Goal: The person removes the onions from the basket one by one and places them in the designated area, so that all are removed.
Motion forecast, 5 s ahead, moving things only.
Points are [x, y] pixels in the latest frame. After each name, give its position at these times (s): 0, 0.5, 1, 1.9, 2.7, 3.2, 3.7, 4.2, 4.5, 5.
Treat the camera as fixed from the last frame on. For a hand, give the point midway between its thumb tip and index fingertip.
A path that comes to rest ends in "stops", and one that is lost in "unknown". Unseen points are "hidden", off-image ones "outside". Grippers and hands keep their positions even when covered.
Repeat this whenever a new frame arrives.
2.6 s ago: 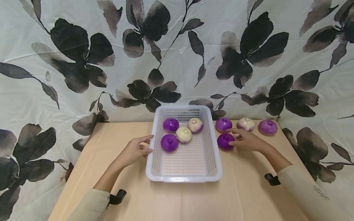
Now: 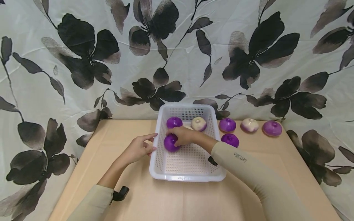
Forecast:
large purple onion: [172, 143] [172, 147] [171, 151] [181, 137] [236, 123] [258, 138] [258, 145] stops
right hand: [169, 141] [168, 146] [164, 152] [174, 135] [234, 119] [255, 133] [258, 140] [258, 139] [258, 139] [259, 134]

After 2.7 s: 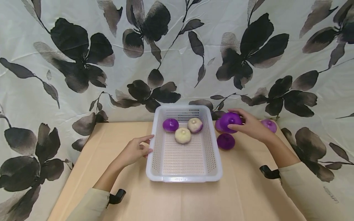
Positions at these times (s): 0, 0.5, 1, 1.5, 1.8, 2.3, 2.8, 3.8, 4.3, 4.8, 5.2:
large purple onion: [231, 122] [252, 137] [253, 143] stops
right hand: [228, 118] [250, 132] [253, 138] [253, 137] [253, 138] [254, 133] [238, 122] [187, 120] [179, 132] [180, 134] [176, 138]

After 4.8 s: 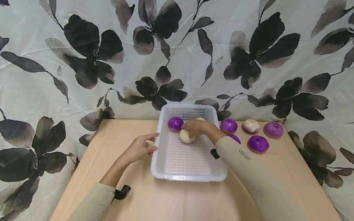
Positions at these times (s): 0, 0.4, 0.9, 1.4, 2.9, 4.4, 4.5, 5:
cream white onion: [188, 136] [186, 138] [181, 140] [184, 135] [273, 126] [280, 143] stops
right hand: [185, 133] [181, 136] [176, 139] [178, 134] [272, 123] [282, 137] [282, 137] [285, 129]

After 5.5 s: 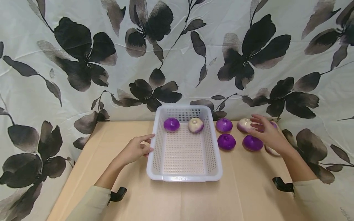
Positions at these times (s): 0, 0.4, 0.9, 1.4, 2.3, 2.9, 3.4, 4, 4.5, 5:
white onion with purple patch: [196, 125] [196, 125] [196, 125] [196, 125] [194, 125] [189, 127] [189, 127] [193, 115] [206, 113] [231, 128]
right hand: [250, 122] [222, 115] [200, 114] [187, 114] [190, 122] [186, 124] [185, 124] [188, 112] [201, 110] [227, 124]

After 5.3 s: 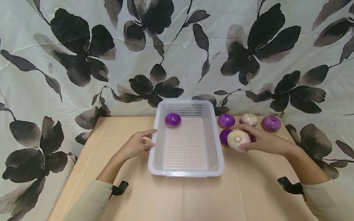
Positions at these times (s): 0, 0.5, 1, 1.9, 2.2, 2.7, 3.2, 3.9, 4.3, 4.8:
white onion with purple patch: [239, 141] [234, 158] [234, 162] [234, 163] [235, 167] stops
right hand: [236, 137] [231, 157] [230, 159] [231, 160] [233, 159] [224, 132] [186, 115] [174, 115] [173, 117] [172, 118]

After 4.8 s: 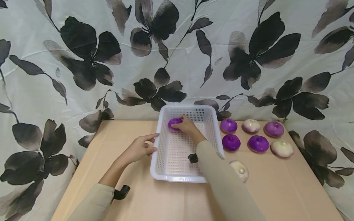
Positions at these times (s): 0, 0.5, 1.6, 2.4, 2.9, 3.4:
purple onion: [175, 125] [182, 118] [219, 116] [257, 147] [267, 166] [267, 168]
right hand: [175, 122] [181, 115] [216, 113] [255, 144] [266, 163] [268, 166]

